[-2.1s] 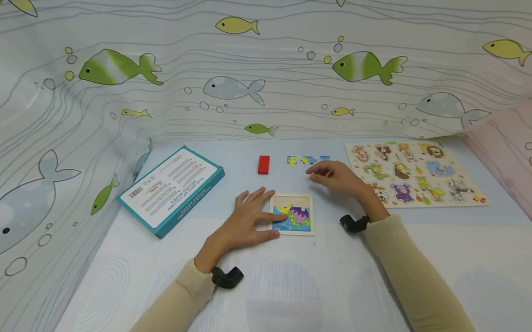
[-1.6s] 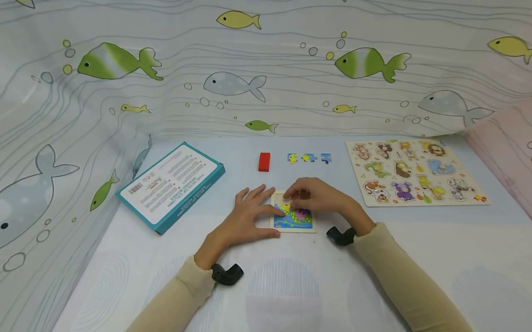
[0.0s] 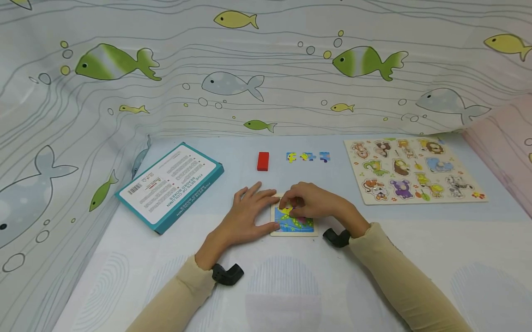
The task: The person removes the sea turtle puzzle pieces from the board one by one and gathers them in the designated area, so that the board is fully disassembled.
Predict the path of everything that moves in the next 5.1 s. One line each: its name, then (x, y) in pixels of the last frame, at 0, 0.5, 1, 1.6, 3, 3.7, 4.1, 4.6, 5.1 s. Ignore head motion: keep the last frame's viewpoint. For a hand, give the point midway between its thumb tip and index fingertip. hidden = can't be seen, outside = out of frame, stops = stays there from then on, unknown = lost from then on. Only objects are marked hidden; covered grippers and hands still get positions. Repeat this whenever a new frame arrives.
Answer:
blue and yellow puzzle piece: (282, 212) (282, 212) (283, 212) (282, 212) (296, 189) (306, 182) stops
right hand: (281, 214) (281, 214) (281, 213) (279, 213) (292, 187) (302, 180) (304, 183) (304, 185) (301, 182)

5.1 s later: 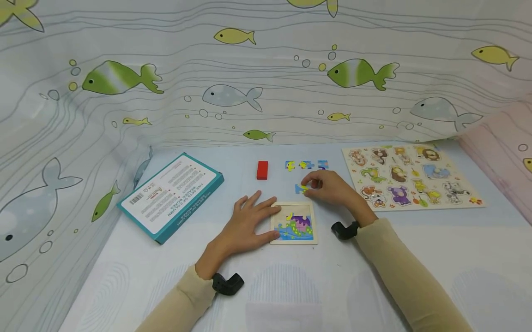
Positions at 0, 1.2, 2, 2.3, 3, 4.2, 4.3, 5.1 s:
blue and yellow puzzle piece: (301, 188) (290, 178) stops
right hand: (300, 190) (289, 180) (294, 186) (298, 199) (295, 214) (288, 220) stops

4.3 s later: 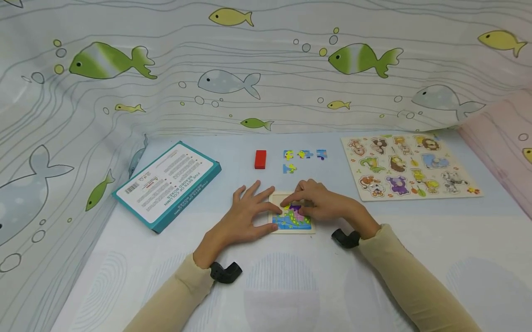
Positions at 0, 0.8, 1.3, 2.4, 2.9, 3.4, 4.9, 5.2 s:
green, yellow and purple puzzle piece: (290, 210) (290, 210) (290, 209) (294, 201) (305, 185) (310, 180) stops
right hand: (286, 210) (286, 210) (283, 211) (290, 198) (302, 183) (309, 179) stops

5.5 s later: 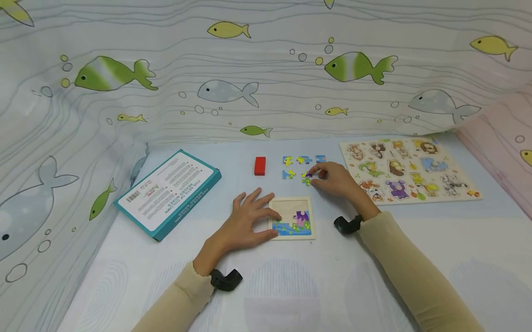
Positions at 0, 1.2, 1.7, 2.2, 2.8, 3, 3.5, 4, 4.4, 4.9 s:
right hand: (306, 179) (305, 174) (305, 176) (304, 191) (296, 209) (295, 215) (295, 219) stops

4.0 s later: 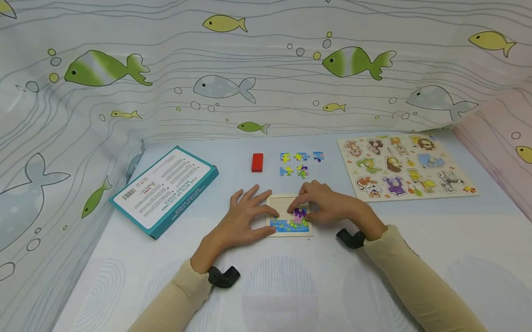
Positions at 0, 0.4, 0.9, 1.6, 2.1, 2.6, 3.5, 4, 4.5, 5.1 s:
purple puzzle piece: (299, 212) (300, 211) (300, 213) (300, 212) (300, 212) (299, 211) (297, 212) (304, 191) (312, 176) (321, 175)
right hand: (295, 216) (294, 217) (294, 218) (294, 217) (294, 218) (293, 216) (291, 214) (300, 196) (308, 182) (315, 177)

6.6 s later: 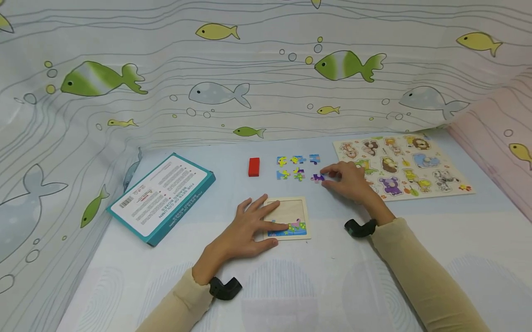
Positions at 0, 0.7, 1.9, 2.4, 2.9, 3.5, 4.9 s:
right hand: (318, 178) (316, 175) (300, 197) (289, 220) (293, 225) (279, 230) (277, 233)

